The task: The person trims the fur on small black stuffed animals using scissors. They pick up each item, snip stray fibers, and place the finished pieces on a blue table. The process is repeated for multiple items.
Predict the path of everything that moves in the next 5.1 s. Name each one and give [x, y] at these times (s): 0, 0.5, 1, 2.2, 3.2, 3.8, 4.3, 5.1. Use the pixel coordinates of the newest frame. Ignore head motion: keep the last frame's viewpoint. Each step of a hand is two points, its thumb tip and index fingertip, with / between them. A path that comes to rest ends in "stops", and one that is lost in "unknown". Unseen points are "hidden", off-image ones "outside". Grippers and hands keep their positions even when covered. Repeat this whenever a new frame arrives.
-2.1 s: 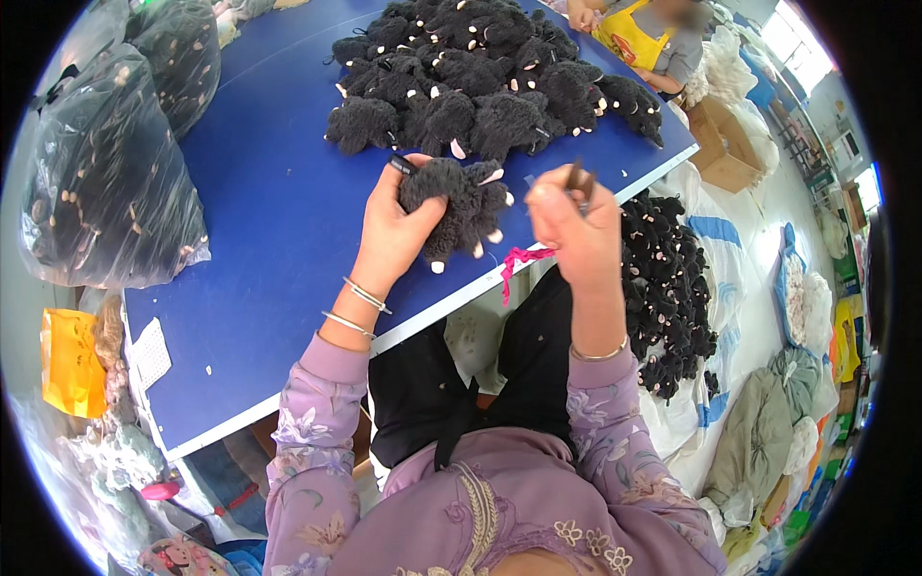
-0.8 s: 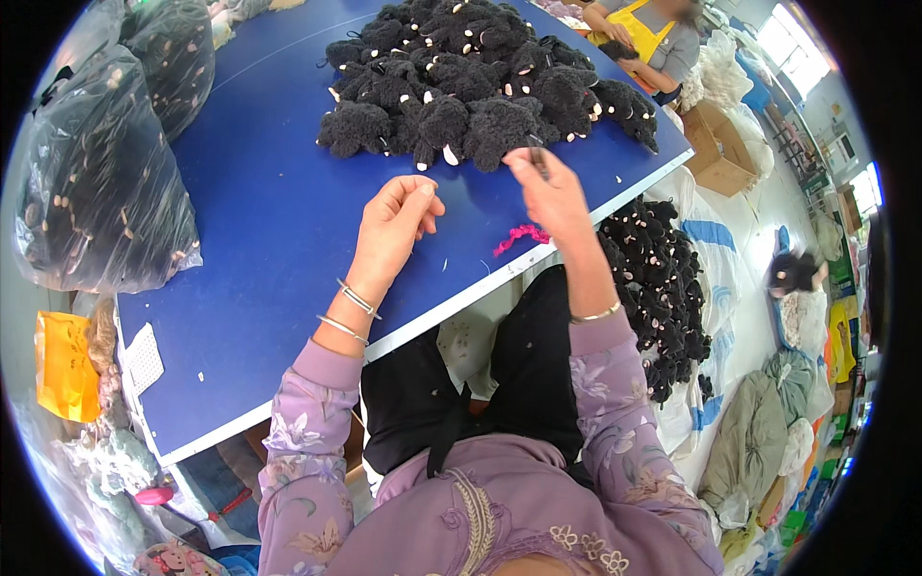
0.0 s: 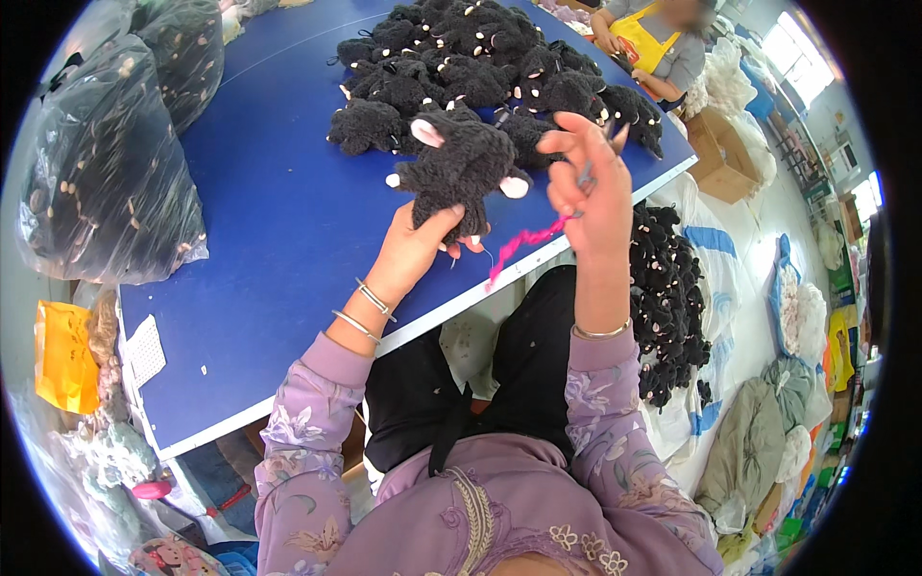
thread snips with pink cord: [602, 156] [550, 170] [548, 195] [597, 145] [559, 179] [530, 201] [515, 212] [539, 229]
small black plush animal: [458, 173] [475, 192] [447, 173] [769, 233] hidden hidden hidden hidden
small black plush animal: [529, 138] [529, 138] [529, 138] [529, 138] [498, 212] [441, 209] stops
left hand: [460, 206]/[473, 216] [469, 209]/[497, 226] [428, 179]/[458, 194] [476, 218]/[481, 226] [474, 227]/[476, 216] [436, 186]/[448, 178] [436, 186]/[447, 181] [433, 186]/[440, 177]
right hand: [590, 137]/[557, 125] [518, 175]/[522, 190] [530, 190]/[513, 203] [576, 141]/[582, 121] [530, 179]/[518, 179] [501, 195]/[499, 204] [481, 215]/[485, 208] [546, 214]/[520, 236]

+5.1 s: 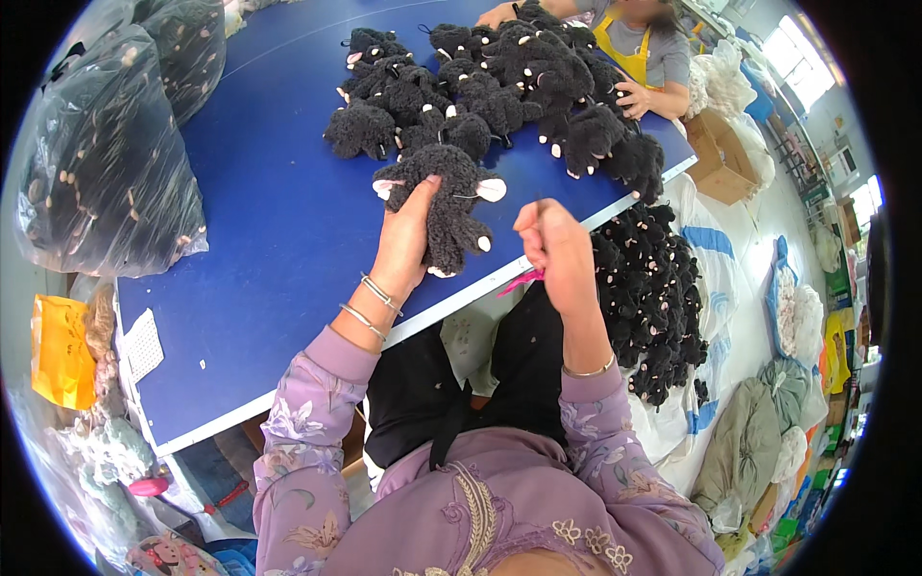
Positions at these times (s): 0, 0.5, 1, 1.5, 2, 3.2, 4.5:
thread snips with pink cord: [542, 223] [498, 208] [555, 209] hidden hidden hidden [533, 153]
small black plush animal: [444, 202] [446, 204] [452, 206] [654, 182] hidden hidden hidden
small black plush animal: hidden hidden hidden [506, 295] hidden hidden [466, 165]
left hand: [435, 179]/[442, 170] [440, 182]/[449, 173] [447, 184]/[457, 176] [454, 190]/[477, 200] [453, 195]/[467, 220] [475, 220]/[480, 232] [450, 196]/[457, 207]
right hand: [548, 208]/[523, 230] [494, 214]/[499, 219] [557, 195]/[532, 217] [699, 213]/[683, 209] [541, 261]/[532, 274] [480, 309]/[481, 318] [500, 159]/[493, 164]

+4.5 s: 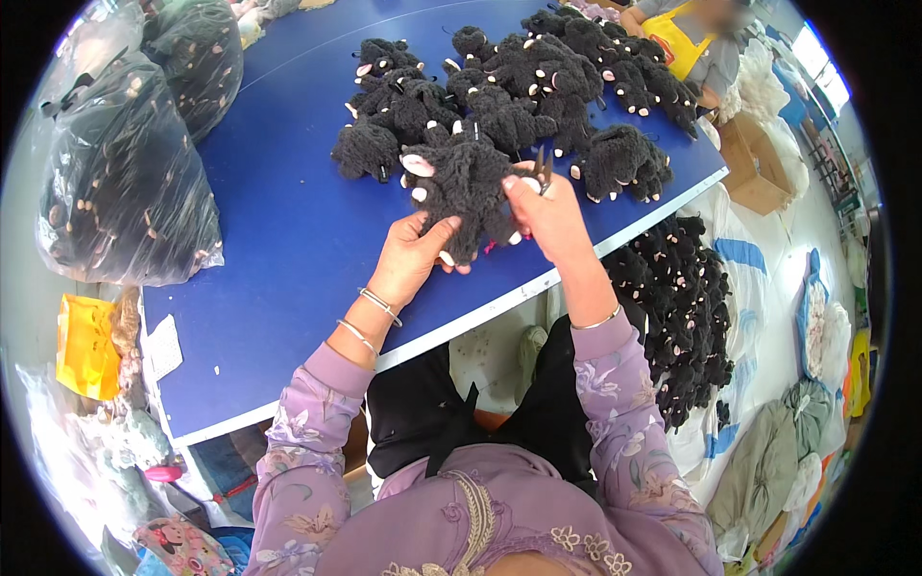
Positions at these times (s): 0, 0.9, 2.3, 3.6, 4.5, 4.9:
thread snips with pink cord: [543, 173] hidden [601, 169] [528, 204] [528, 206] [561, 200]
small black plush animal: [464, 192] [762, 222] hidden hidden hidden hidden
small black plush animal: [614, 161] [594, 155] [483, 188] [472, 197] [482, 197] [495, 205]
small black plush animal: [650, 171] [650, 162] [561, 191] [526, 190] [538, 190] [541, 184]
left hand: [455, 219]/[464, 229] [459, 218]/[470, 243] [496, 204]/[502, 185] [470, 190]/[480, 179] [479, 195]/[490, 180] [491, 199]/[496, 186]
right hand: [507, 179]/[502, 184] [615, 156]/[633, 144] [583, 188]/[558, 176] [530, 209]/[543, 219] [522, 209]/[538, 220] [536, 197]/[540, 181]

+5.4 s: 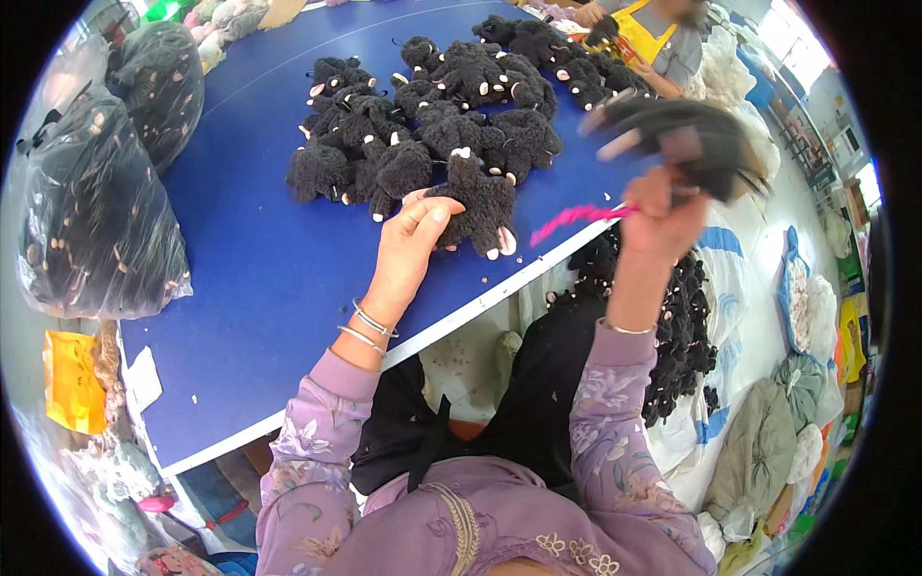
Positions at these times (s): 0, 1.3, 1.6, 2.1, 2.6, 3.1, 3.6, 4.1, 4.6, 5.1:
thread snips with pink cord: hidden [578, 176] [545, 175] [534, 170] [520, 180] [532, 172] [541, 175] [516, 187] [497, 202] [498, 221]
small black plush animal: [477, 206] [499, 210] [483, 221] [454, 191] [467, 214] [478, 212] [478, 211] [448, 221] [422, 207] [440, 251]
left hand: [445, 211]/[459, 214] [426, 207]/[437, 185] [478, 261]/[479, 239] [455, 229]/[454, 228] [458, 243]/[458, 254] [449, 233]/[444, 217] [421, 219]/[423, 223] [442, 232]/[452, 221] [421, 215]/[422, 200] [423, 260]/[429, 238]
right hand: [691, 170]/[662, 152] [549, 188]/[538, 171] [513, 183]/[506, 157] [497, 177]/[494, 179] [498, 179]/[490, 179] [499, 180]/[495, 181] [513, 179]/[499, 172] [509, 172]/[473, 185] [467, 205]/[462, 210] [466, 236]/[459, 237]

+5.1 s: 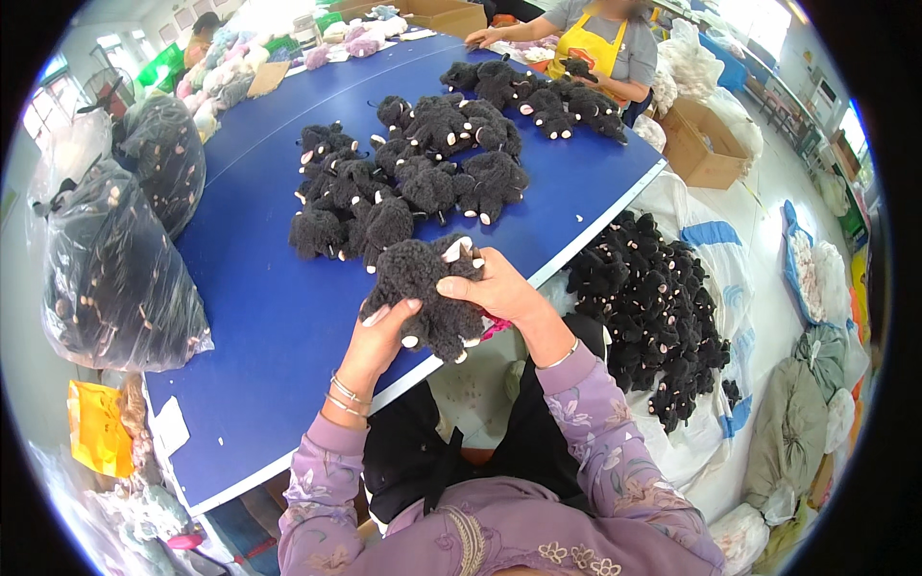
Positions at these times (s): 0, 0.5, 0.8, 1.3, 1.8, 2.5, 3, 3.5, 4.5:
thread snips with pink cord: [473, 259] [559, 217] [569, 219] [594, 222] [576, 219] [570, 225] [567, 221] [556, 215] [522, 189]
small black plush animal: [426, 292] [480, 314] [532, 242] [562, 198] [533, 135] [535, 102] [537, 10] hidden hidden
small black plush animal: [491, 183] [491, 183] [491, 183] [491, 183] [491, 183] [491, 183] [491, 183] [491, 183] [481, 213]
left hand: [412, 302]/[417, 282] [465, 315]/[446, 332] [516, 236]/[497, 254] [549, 193]/[533, 206] [516, 122]/[520, 140] [521, 90]/[525, 100] [544, 63]/[543, 75] [474, 209]/[483, 215] [461, 247]/[429, 217]
right hand: [446, 276]/[441, 278] [537, 207]/[529, 220] [550, 208]/[540, 217] [573, 206]/[567, 208] [557, 209]/[549, 217] [549, 216]/[540, 224] [546, 210]/[537, 219] [542, 202]/[528, 215] [501, 204]/[505, 210]

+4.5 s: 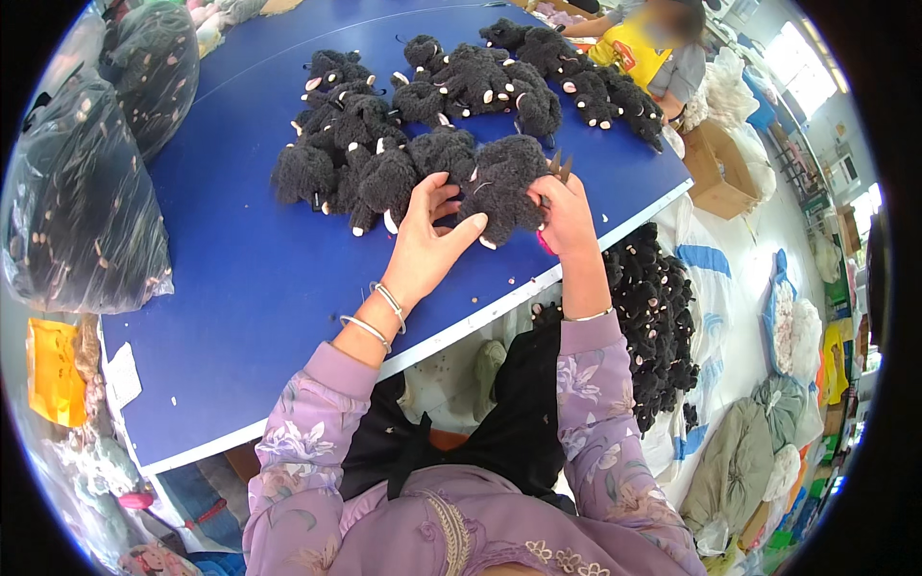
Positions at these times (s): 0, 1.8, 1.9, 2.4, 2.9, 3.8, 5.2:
thread snips with pink cord: [559, 173] [514, 207] [514, 208] [526, 193] [526, 186] [521, 176] [534, 179]
small black plush animal: [506, 187] [472, 215] [472, 215] [481, 219] [465, 214] [462, 219] [494, 217]
left hand: [478, 222]/[444, 178] [459, 220]/[445, 216] [460, 221]/[446, 217] [467, 224]/[462, 205] [456, 221]/[462, 193] [447, 230]/[457, 197] [478, 245]/[483, 215]
right hand: [531, 182]/[534, 191] [494, 204]/[507, 200] [492, 205]/[505, 201] [493, 201]/[488, 191] [490, 185]/[484, 180] [491, 190]/[479, 181] [510, 188]/[500, 184]

